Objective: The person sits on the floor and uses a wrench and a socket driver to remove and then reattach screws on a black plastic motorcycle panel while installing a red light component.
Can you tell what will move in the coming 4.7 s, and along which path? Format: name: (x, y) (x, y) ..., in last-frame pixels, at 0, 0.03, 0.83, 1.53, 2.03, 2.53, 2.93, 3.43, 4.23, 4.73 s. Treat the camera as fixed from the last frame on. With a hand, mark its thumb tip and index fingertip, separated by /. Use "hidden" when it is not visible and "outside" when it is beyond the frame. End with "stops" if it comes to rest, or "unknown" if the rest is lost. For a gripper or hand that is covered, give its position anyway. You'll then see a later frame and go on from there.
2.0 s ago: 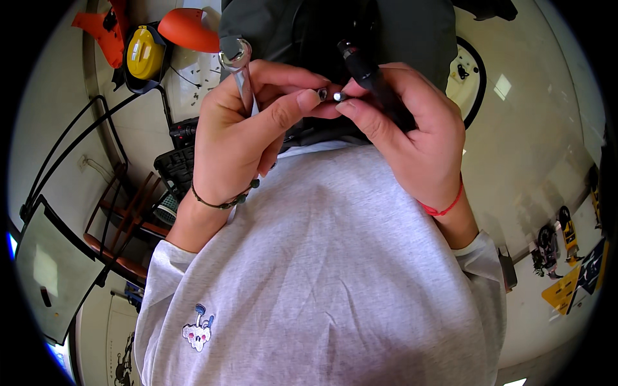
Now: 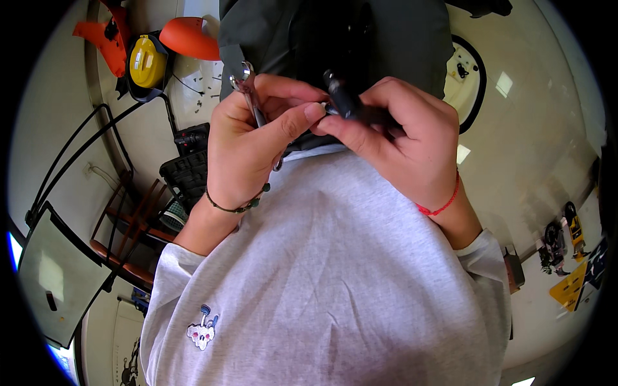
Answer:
silver combination wrench: (259, 116) (259, 115) (312, 101) (229, 54) (262, 51) (219, 98) (194, 134) (251, 106) (312, 114) (316, 110)
black L-shaped socket driver: (353, 107) (355, 105) (496, 95) (474, 106) (503, 71) (405, 48) (356, 47) (380, 97) (402, 132) (399, 137)
black plastic panel with red light: (328, 41) (328, 41) (328, 41) (328, 41) (313, 52) (251, 81) (256, 91) (294, 104) (341, 98) (340, 101)
small silver screw: (330, 110) (328, 107) (472, 82) hidden hidden hidden hidden hidden hidden hidden
left hand: (308, 111)/(311, 97) (310, 111)/(314, 96) (348, 103)/(361, 110) (247, 67)/(262, 59) (289, 73)/(286, 80) (191, 119)/(209, 93) (219, 154)/(225, 141) (247, 119)/(271, 102) (303, 131)/(318, 94) (304, 123)/(315, 97)
right hand: (335, 120)/(354, 100) (339, 120)/(357, 99) (478, 89)/(475, 84) (477, 96)/(474, 98) (535, 68)/(500, 42) (414, 40)/(391, 35) (310, 64)/(320, 39) (359, 100)/(358, 85) (374, 111)/(378, 112) (368, 114)/(372, 120)

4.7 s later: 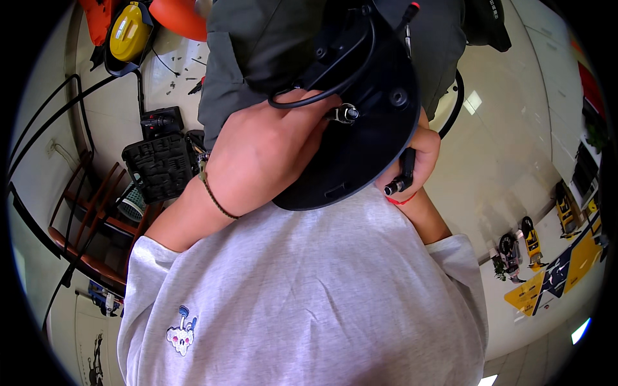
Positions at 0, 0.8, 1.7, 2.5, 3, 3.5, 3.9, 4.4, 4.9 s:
silver combination wrench: (333, 115) (347, 116) hidden hidden hidden hidden hidden (339, 102) (347, 110)
black L-shaped socket driver: (408, 154) (414, 111) (421, 121) (377, 112) (376, 120) (401, 84) (393, 110) (426, 143) (428, 136)
black plastic panel with red light: (359, 111) (358, 99) (262, 61) (253, 65) (251, 63) (253, 66) (259, 69) (338, 85) (349, 85)
left hand: (318, 125)/(335, 102) (331, 127)/(337, 109) (157, 91)/(221, 43) (152, 89)/(207, 49) (154, 85)/(201, 53) (180, 83)/(236, 44) (231, 94)/(268, 74) (320, 173)/(337, 96) (339, 168)/(344, 97)
right hand: (379, 127)/(388, 135) (380, 127)/(397, 125) (433, 142)/(434, 98) (381, 122)/(382, 98) (378, 125)/(379, 81) (496, 182)/(398, 61) (424, 125)/(407, 86) (450, 142)/(426, 128) (440, 131)/(437, 124)

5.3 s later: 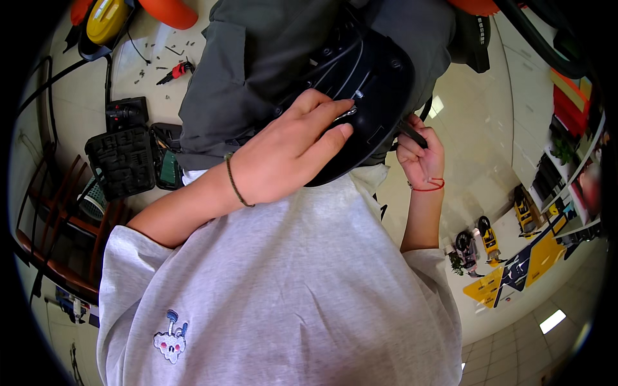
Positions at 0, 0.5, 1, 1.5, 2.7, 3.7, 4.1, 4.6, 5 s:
silver combination wrench: (343, 116) (352, 94) (351, 100) (351, 100) (243, 159) (339, 90) (322, 79) (326, 67) (330, 67)
black L-shaped socket driver: (410, 132) (410, 133) (410, 135) (412, 134) (394, 110) (413, 100) hidden hidden hidden
black plastic panel with red light: (355, 99) (359, 101) (359, 102) (359, 101) (306, 83) (344, 78) (325, 74) (324, 73) (327, 78)
left hand: (337, 134)/(348, 103) (329, 108)/(348, 85) (327, 111)/(344, 93) (334, 114)/(346, 95) (237, 124)/(290, 87) (340, 166)/(332, 85) (287, 98)/(313, 66) (273, 82)/(303, 59) (278, 76)/(306, 58)
right hand: (419, 131)/(418, 120) (418, 131)/(417, 120) (418, 132)/(417, 122) (420, 132)/(420, 123) (419, 113)/(414, 113) (430, 89)/(417, 77) (427, 92)/(413, 69) stops

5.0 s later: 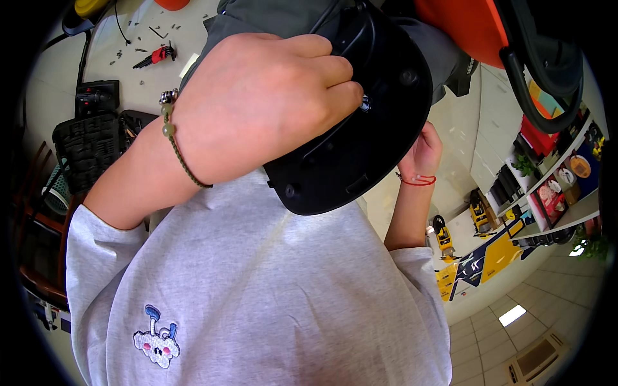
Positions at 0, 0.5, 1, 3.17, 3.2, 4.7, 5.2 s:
silver combination wrench: (364, 104) (342, 98) (338, 97) (335, 93) (334, 94) hidden hidden
black L-shaped socket driver: hidden hidden (424, 129) (405, 141) (406, 142) (414, 143) (414, 142)
black plastic panel with red light: (359, 114) (347, 113) (344, 112) (354, 112) (353, 111) (367, 115) (368, 117)
left hand: (312, 101)/(342, 89) (327, 97)/(353, 88) (322, 96)/(341, 88) (343, 170)/(335, 90) (343, 170)/(334, 91) (332, 141)/(354, 91) (342, 158)/(370, 88)
right hand: (418, 117)/(405, 93) (422, 116)/(403, 92) (434, 134)/(432, 117) (427, 140)/(412, 139) (428, 142)/(411, 136) (431, 150)/(414, 127) (430, 152)/(414, 125)

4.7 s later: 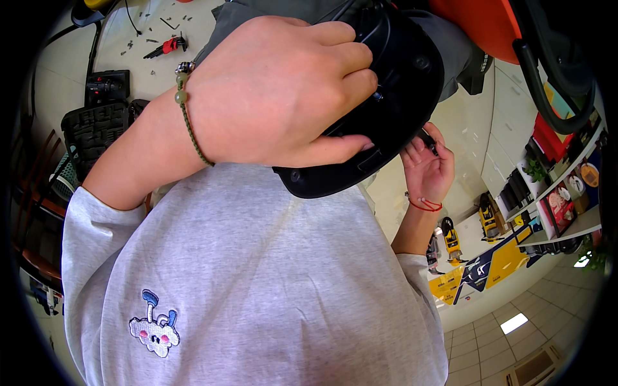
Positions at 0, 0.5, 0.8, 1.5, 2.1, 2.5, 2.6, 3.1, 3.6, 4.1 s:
silver combination wrench: hidden hidden (250, 19) (240, 25) (239, 29) (242, 33) (242, 33) (229, 43) (364, 87) (364, 88)
left hand: (340, 129)/(363, 78) (349, 147)/(380, 75) (348, 101)/(388, 73) (335, 90)/(375, 77) (337, 90)/(371, 75) (339, 97)/(372, 79) (340, 95)/(372, 79) (334, 85)/(362, 69) (342, 84)/(357, 75) (342, 86)/(359, 75)
right hand: (442, 147)/(425, 122) (442, 149)/(426, 120) (440, 151)/(424, 118) (441, 151)/(426, 118) (441, 153)/(425, 123) (421, 155)/(425, 129) (419, 151)/(425, 129) (423, 143)/(424, 120) (423, 147)/(425, 125) (424, 149)/(419, 127)

